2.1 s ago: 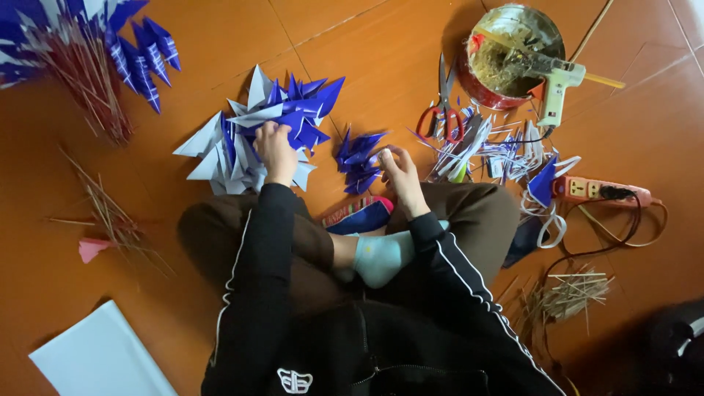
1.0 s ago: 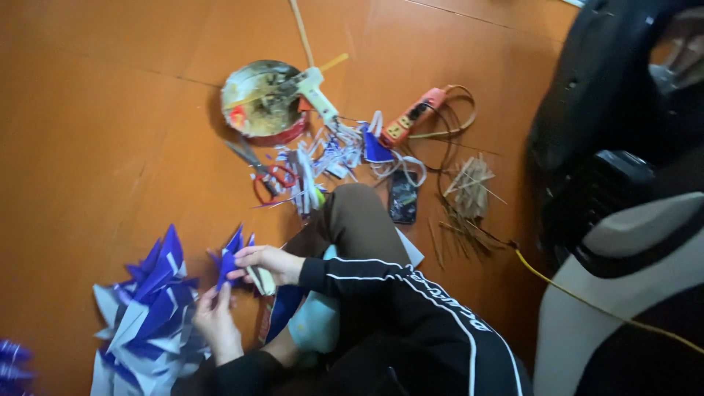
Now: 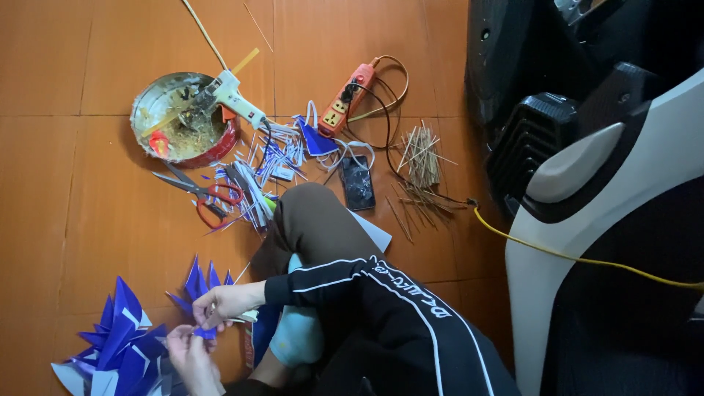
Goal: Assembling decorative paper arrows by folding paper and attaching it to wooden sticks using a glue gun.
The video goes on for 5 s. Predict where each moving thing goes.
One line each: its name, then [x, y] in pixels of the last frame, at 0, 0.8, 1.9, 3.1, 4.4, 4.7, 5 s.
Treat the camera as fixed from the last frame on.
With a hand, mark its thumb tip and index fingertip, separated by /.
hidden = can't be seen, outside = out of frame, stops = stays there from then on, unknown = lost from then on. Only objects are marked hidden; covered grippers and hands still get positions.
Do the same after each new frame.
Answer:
small white thread spool: [244, 315] [200, 293] [210, 295] [206, 295] [199, 301] [203, 293] [205, 294]
folded blue paper piece: [206, 332] [201, 310] [196, 302] hidden hidden hidden hidden
folded blue paper piece: hidden hidden hidden hidden [191, 332] [185, 319] [184, 321]
left hand: [199, 330]/[189, 326] [200, 310]/[203, 308] [198, 317]/[194, 307] [203, 312]/[203, 314] [196, 327]/[194, 321] [183, 330]/[175, 336] [195, 324]/[182, 332]
right hand: [207, 329]/[204, 328] [189, 314]/[175, 299] [194, 312]/[205, 306] [183, 285]/[198, 295] [191, 328]/[185, 323] [196, 314]/[196, 308] [196, 316]/[195, 308]

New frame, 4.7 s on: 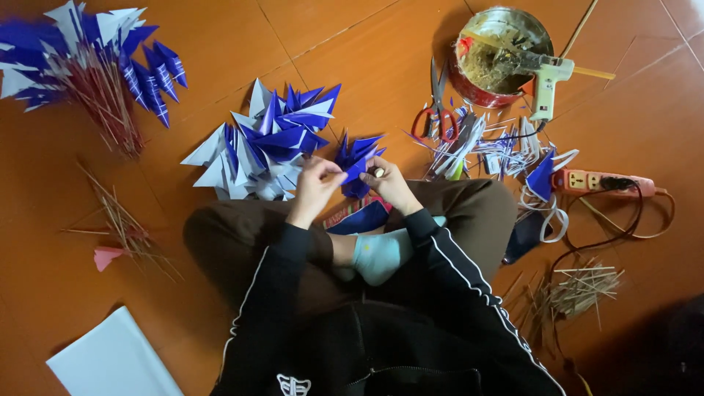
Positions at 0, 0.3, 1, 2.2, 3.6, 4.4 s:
small white thread spool: [378, 173] [377, 175] [381, 194] [372, 187] [374, 184] [389, 198]
folded blue paper piece: [353, 172] [350, 171] [363, 166] [355, 171] [362, 170] [374, 164]
left hand: [346, 176]/[340, 173] [353, 182]/[343, 175] [354, 177]/[346, 180] [348, 173]/[356, 156] [351, 175]/[352, 175] [307, 144]/[305, 141]
right hand: [358, 177]/[363, 174] [357, 178]/[361, 173] [376, 164]/[378, 164] [355, 190]/[357, 185] [358, 177]/[364, 187] [375, 171]/[376, 169]

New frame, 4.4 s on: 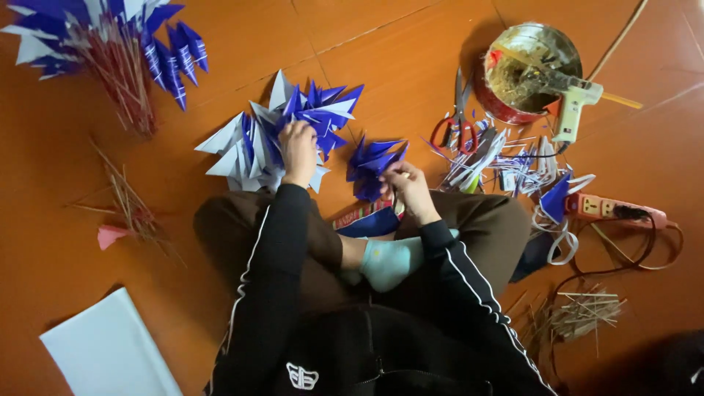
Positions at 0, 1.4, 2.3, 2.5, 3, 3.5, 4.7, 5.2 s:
small white thread spool: [397, 200] [386, 203] [393, 188] [392, 184] [381, 177] [377, 179] [389, 176] [389, 195]
folded blue paper piece: [299, 123] [367, 174] [373, 160] [368, 158] [374, 163] [381, 166] hidden hidden
folded blue paper piece: hidden hidden hidden hidden hidden hidden [326, 120] [375, 161]
left hand: [318, 140]/[316, 137] [363, 172]/[362, 161] [359, 170]/[358, 174] [359, 164]/[358, 166] [360, 165]/[358, 166] [364, 168]/[365, 169] [333, 139]/[331, 135] [367, 164]/[360, 167]
right hand: [386, 173]/[386, 171] [364, 185]/[368, 180] [399, 155]/[411, 138] [394, 161]/[390, 151] [373, 176]/[378, 177] [369, 178]/[374, 178] [393, 163]/[381, 156] [383, 163]/[385, 163]

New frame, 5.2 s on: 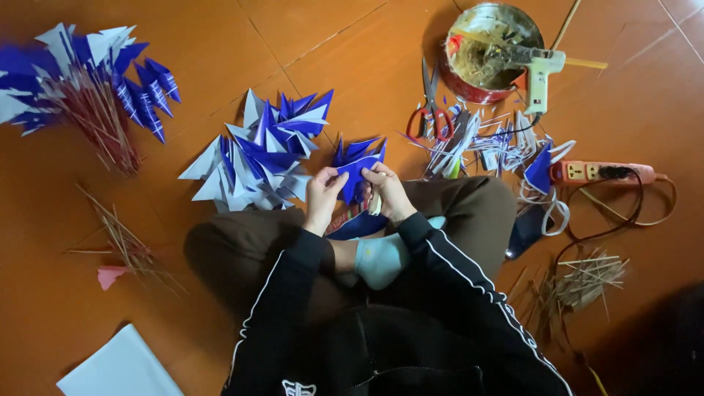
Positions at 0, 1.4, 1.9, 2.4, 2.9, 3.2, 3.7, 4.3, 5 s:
small white thread spool: [375, 201] hidden [372, 182] [379, 191] [386, 171] [411, 158] [355, 188] [376, 174] [376, 178]
left hand: [348, 175]/[342, 178] [346, 178]/[349, 168] [346, 179]/[344, 183] [341, 173]/[342, 178] [351, 183]/[350, 188] [351, 185]/[350, 190] [344, 179]/[343, 182] [339, 181]/[341, 179] [276, 159]/[279, 161]
right hand: [364, 172]/[366, 171] [351, 195]/[352, 190] [352, 182]/[361, 156] [399, 159]/[368, 181] [364, 180]/[381, 154] [398, 148]/[405, 144] [352, 192]/[358, 190] [370, 167]/[376, 169] [383, 157]/[374, 165]

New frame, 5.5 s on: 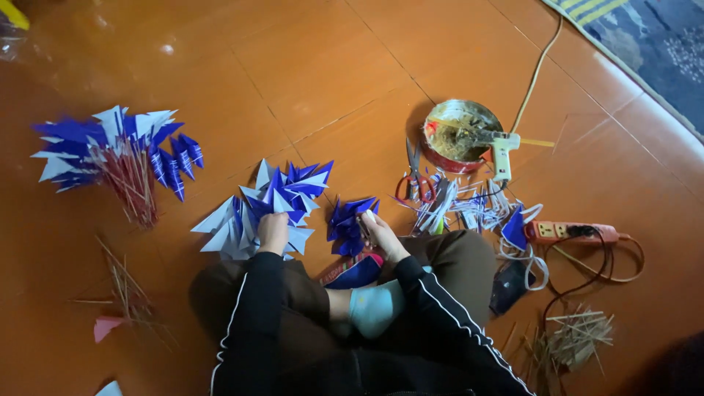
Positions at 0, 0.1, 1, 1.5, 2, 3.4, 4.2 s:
small white thread spool: [367, 224] [367, 224] [364, 226] [365, 252] [360, 251] [363, 252] [358, 232]
folded blue paper piece: [276, 202] [278, 202] [280, 199] [276, 198] [340, 226] stops
left hand: [286, 219]/[288, 220] [288, 219]/[289, 222] [287, 218]/[292, 213] [289, 200]/[285, 200] [331, 223]/[332, 220] [340, 222]/[337, 217] [337, 233]/[339, 233]
right hand: [364, 213]/[360, 216] [363, 213]/[360, 217] [357, 220]/[354, 220] [351, 228]/[352, 227] [351, 224]/[352, 225] [348, 231]/[350, 225] [339, 231]/[344, 216]

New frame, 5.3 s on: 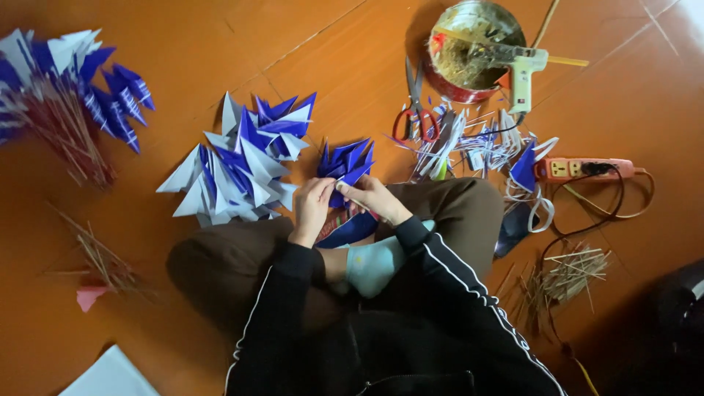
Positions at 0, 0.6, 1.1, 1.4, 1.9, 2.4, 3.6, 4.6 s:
small white thread spool: [343, 188] [346, 181] [365, 163] [360, 164] [354, 179] [352, 184] [359, 186] [361, 204]
folded blue paper piece: hidden hidden [243, 163] [248, 157] [306, 184] [328, 201] [337, 203] [337, 180]
left hand: [333, 183]/[335, 182] [332, 192]/[330, 184] [251, 187]/[241, 176] [246, 181]/[239, 170] [305, 179]/[304, 172] [320, 191]/[319, 181] [342, 203]/[339, 173] [329, 182]/[329, 183]
right hand: [340, 189]/[344, 188] [343, 182]/[349, 177] [364, 160]/[361, 158] [360, 162]/[356, 161] [336, 184]/[341, 174] [337, 189]/[339, 186] [339, 185]/[341, 186] [351, 176]/[352, 178]

